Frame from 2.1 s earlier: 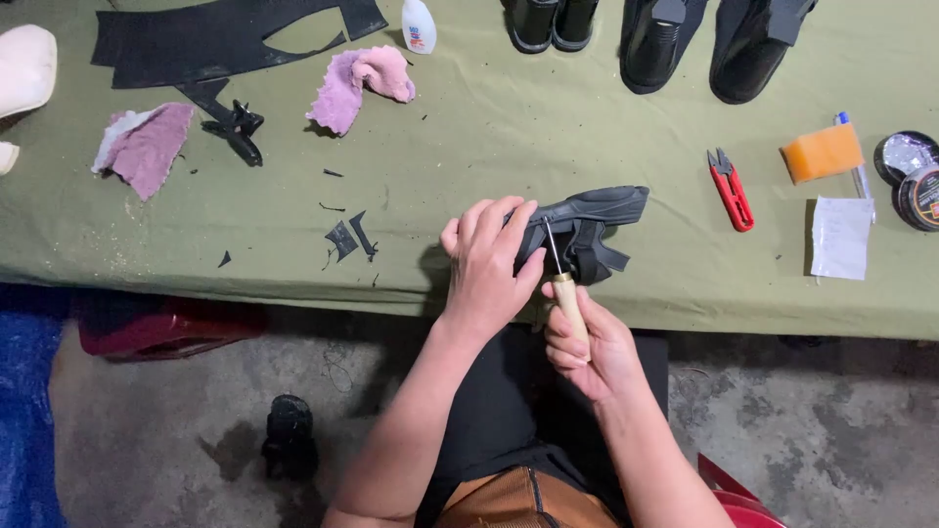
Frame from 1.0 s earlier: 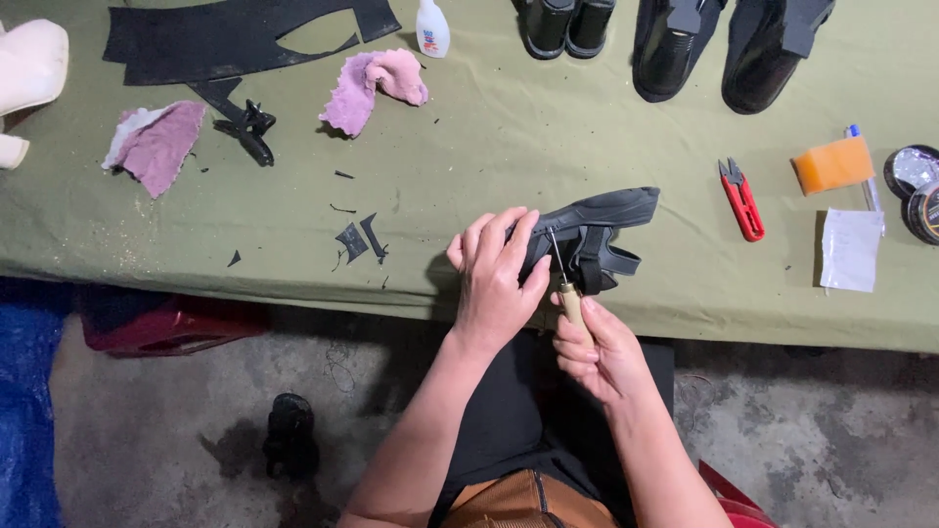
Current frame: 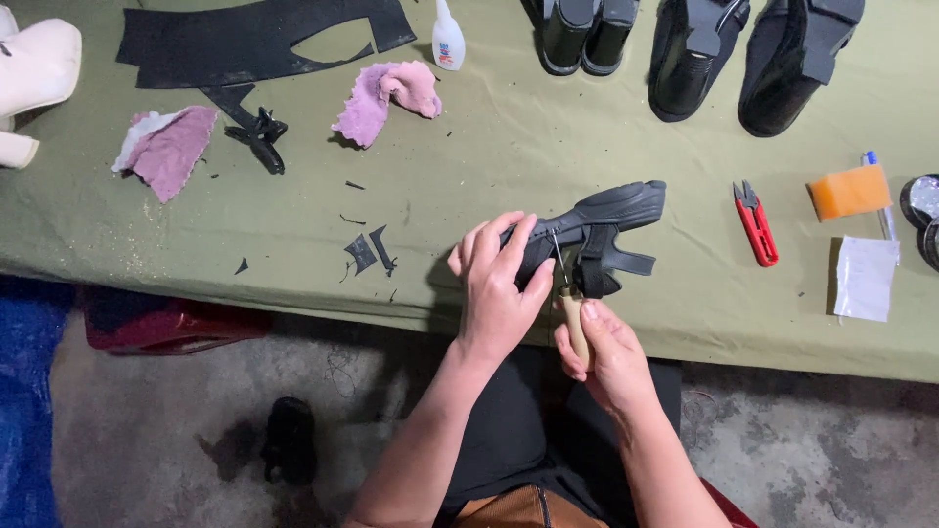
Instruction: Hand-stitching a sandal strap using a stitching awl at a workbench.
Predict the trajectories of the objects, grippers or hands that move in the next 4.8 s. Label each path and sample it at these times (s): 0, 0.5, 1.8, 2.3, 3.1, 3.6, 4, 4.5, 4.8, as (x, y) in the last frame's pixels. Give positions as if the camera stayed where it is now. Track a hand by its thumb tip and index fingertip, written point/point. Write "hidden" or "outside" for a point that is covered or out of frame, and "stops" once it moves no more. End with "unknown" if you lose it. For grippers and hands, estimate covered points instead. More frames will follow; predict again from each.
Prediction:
black strapped sandal: (574, 232) (558, 201) (592, 258) (590, 261) (589, 249) (582, 243) (581, 239) (580, 239) (587, 244)
wooden-handled stitching awl: (569, 302) (566, 270) (590, 313) (580, 320) (591, 303) (584, 310) (572, 302) (577, 302) (591, 313)
left hand: (552, 260)/(534, 218) (535, 230)/(512, 191) (566, 275)/(562, 237) (563, 280)/(558, 239) (565, 275)/(555, 232) (559, 268)/(548, 225) (547, 262)/(545, 222) (556, 267)/(549, 228) (557, 264)/(557, 229)
right hand: (587, 305)/(561, 302) (608, 293)/(582, 281) (584, 325)/(601, 306) (589, 325)/(564, 323) (584, 318)/(607, 308) (599, 311)/(573, 328) (584, 315)/(573, 332) (584, 317)/(581, 320) (607, 318)/(585, 339)

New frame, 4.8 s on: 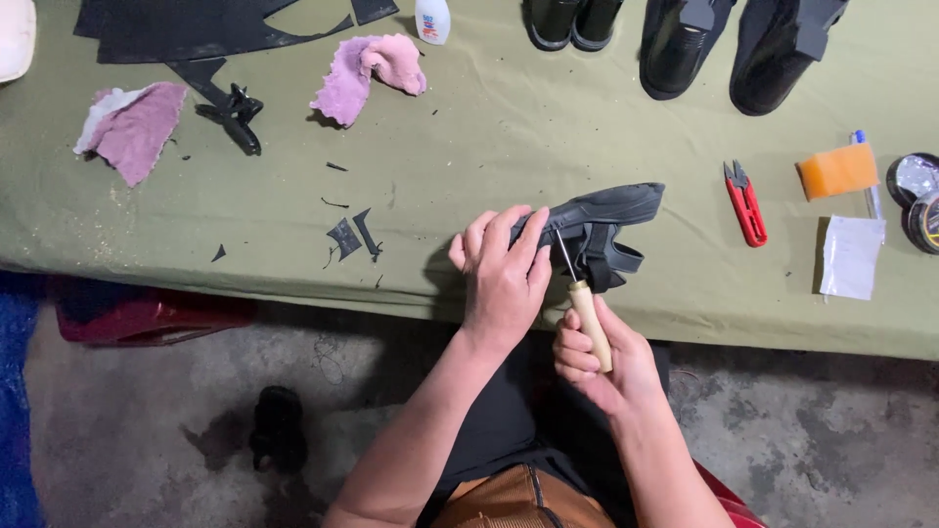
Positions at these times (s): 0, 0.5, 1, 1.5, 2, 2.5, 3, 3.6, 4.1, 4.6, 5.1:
wooden-handled stitching awl: (581, 296) (579, 286) (578, 285) (574, 284) (571, 280) (569, 288) stops
right hand: (597, 302)/(574, 323) (575, 301)/(582, 304) (582, 299)/(577, 307) (574, 298)/(576, 309) (560, 298)/(581, 299) (585, 294)/(567, 321) (582, 295)/(566, 311) (578, 300)/(570, 320) (580, 298)/(585, 340) (574, 302)/(563, 316) (579, 300)/(563, 305)

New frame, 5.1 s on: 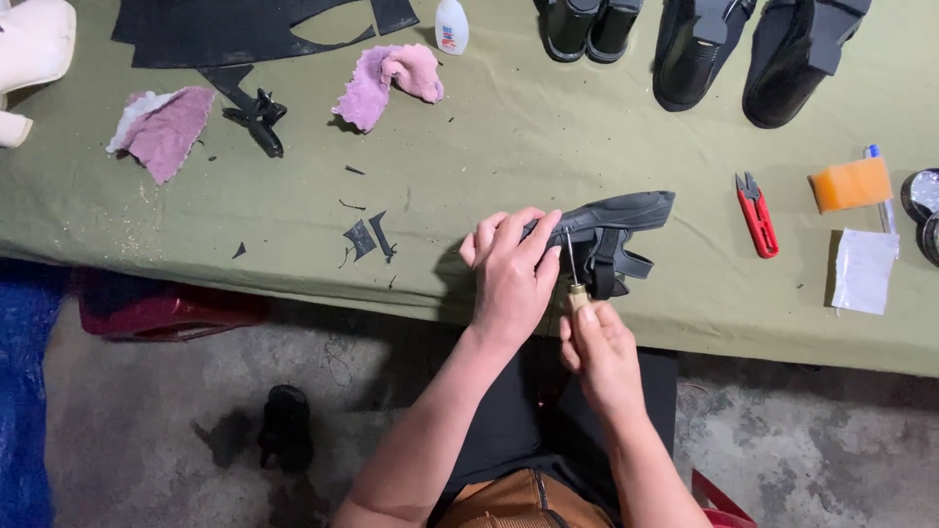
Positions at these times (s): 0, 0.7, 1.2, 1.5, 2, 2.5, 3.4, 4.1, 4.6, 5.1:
wooden-handled stitching awl: (578, 296) (582, 299) (601, 284) (597, 296) (596, 302) (590, 294) (584, 287) (577, 286) (589, 292) (587, 301)
left hand: (554, 248)/(558, 215) (562, 259)/(561, 222) (573, 260)/(558, 211) (567, 249)/(557, 214) (567, 259)/(559, 222) (565, 265)/(558, 221) (567, 253)/(560, 209) (562, 246)/(555, 202) (567, 252)/(561, 209) (563, 255)/(565, 214)
right hand: (588, 306)/(571, 311) (593, 312)/(581, 317) (614, 296)/(604, 295) (615, 309)/(585, 303) (610, 310)/(588, 310) (582, 308)/(605, 291) (578, 306)/(599, 298) (591, 292)/(564, 297) (586, 311)/(596, 298) (594, 313)/(580, 323)

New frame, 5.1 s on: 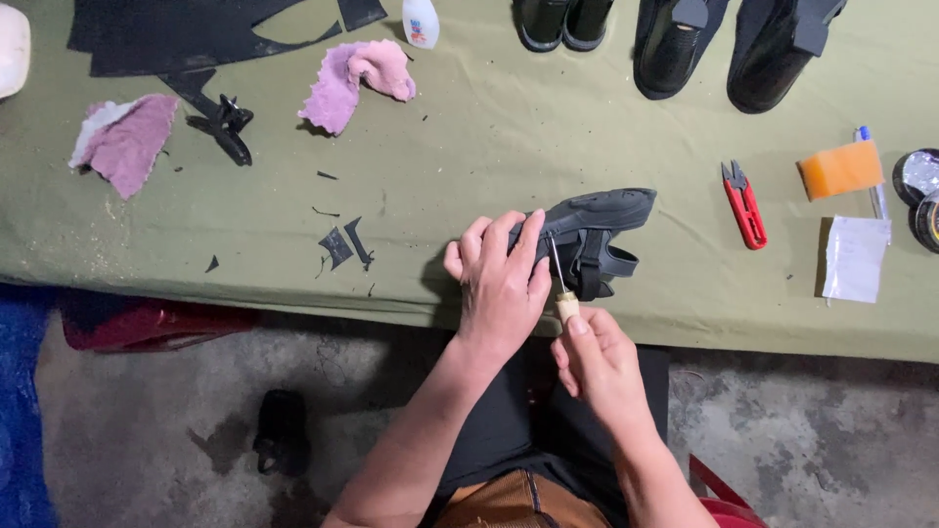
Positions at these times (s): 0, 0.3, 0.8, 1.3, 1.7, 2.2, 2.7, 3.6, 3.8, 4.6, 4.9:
black strapped sandal: (568, 235) (567, 234) (573, 232) (571, 234) (571, 226) (569, 232) (570, 229) (564, 224) (569, 226) (562, 221) (555, 210)
wooden-handled stitching awl: (568, 305) (578, 305) (595, 296) (610, 279) (599, 277) (582, 303) (572, 305) (572, 292) (572, 288) (569, 291) (567, 272)
left hand: (540, 259)/(540, 217) (543, 259)/(540, 213) (547, 260)/(547, 213) (547, 263)/(549, 218) (546, 256)/(542, 209) (542, 262)/(543, 219) (544, 259)/(542, 214) (547, 253)/(530, 206) (550, 257)/(538, 212) (546, 256)/(528, 203) (537, 243)/(519, 191)
right hand: (575, 318)/(562, 328) (593, 313)/(562, 313) (599, 322)/(609, 302) (633, 303)/(637, 295) (604, 303)/(627, 302) (599, 314)/(570, 316) (580, 316)/(558, 320) (587, 298)/(562, 288) (564, 303)/(581, 284) (585, 290)/(551, 289) (559, 285)/(578, 265)

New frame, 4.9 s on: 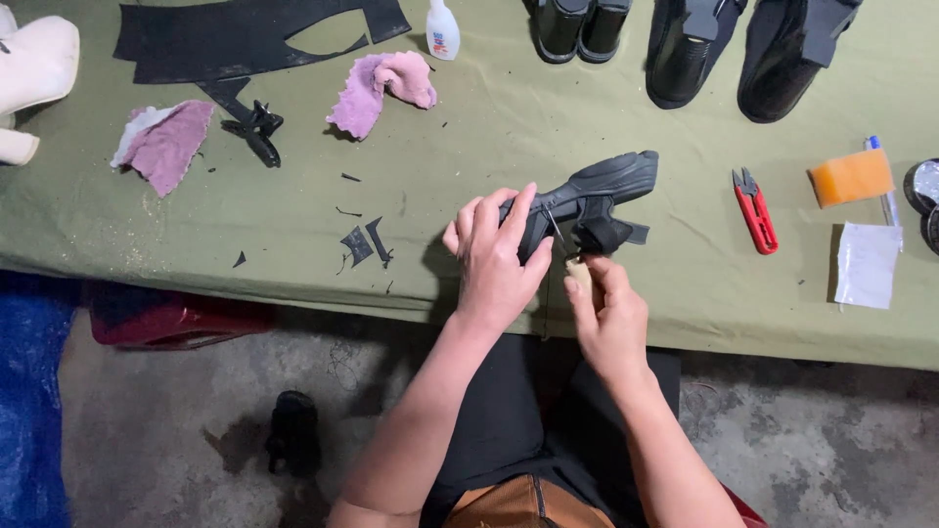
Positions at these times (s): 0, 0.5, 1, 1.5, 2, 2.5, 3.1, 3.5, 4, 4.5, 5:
black strapped sandal: (566, 208) (575, 223) (576, 224) (581, 227) (577, 220) (578, 217) (575, 216) (574, 215) (577, 217) (578, 219) (579, 224)
wooden-handled stitching awl: (577, 270) (576, 284) (584, 289) (599, 264) (595, 283) (576, 286) (582, 281) (578, 281) (579, 281) stops
left hand: (548, 240)/(532, 190) (553, 252)/(543, 208) (553, 253)/(548, 206) (559, 255)/(558, 212) (556, 246)/(545, 202) (557, 246)/(544, 198) (556, 247)/(543, 200) (554, 245)/(539, 196) (557, 247)/(543, 201) stops
right hand: (569, 282)/(587, 264) (586, 283)/(575, 287) (585, 295)/(578, 265) (613, 291)/(602, 270) (595, 305)/(611, 296) (593, 296)/(558, 299) (579, 304)/(592, 295) (595, 291)/(566, 302) (582, 299)/(582, 293) (565, 307)/(587, 293) (581, 296)/(590, 285)

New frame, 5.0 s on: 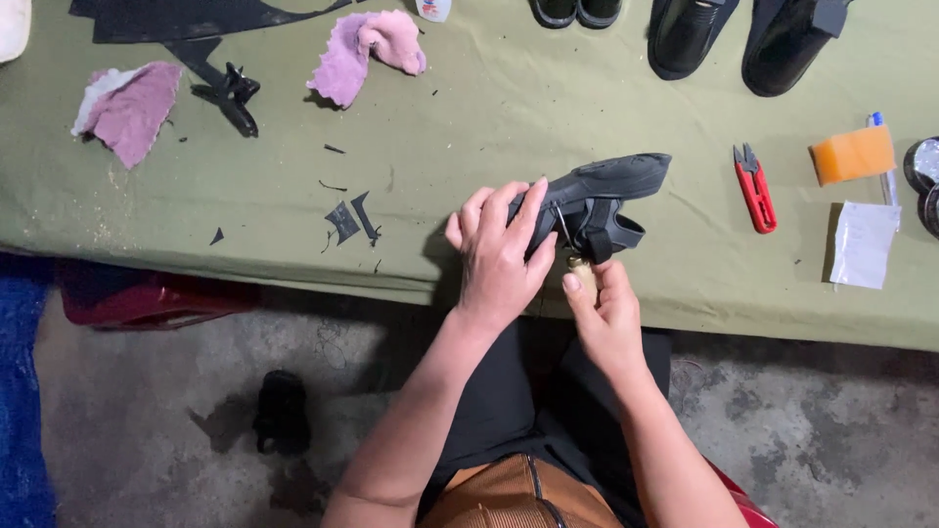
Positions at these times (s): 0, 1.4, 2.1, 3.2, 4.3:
wooden-handled stitching awl: (580, 267) (577, 261) (600, 273) (564, 263) (558, 265)
left hand: (553, 233)/(544, 184) (552, 229)/(551, 191) (550, 233)/(558, 197) (547, 232)/(538, 174) (541, 229)/(530, 173)
right hand: (576, 278)/(585, 267) (566, 266)/(583, 259) (596, 280)/(600, 289) (574, 258)/(566, 273) (567, 267)/(560, 277)

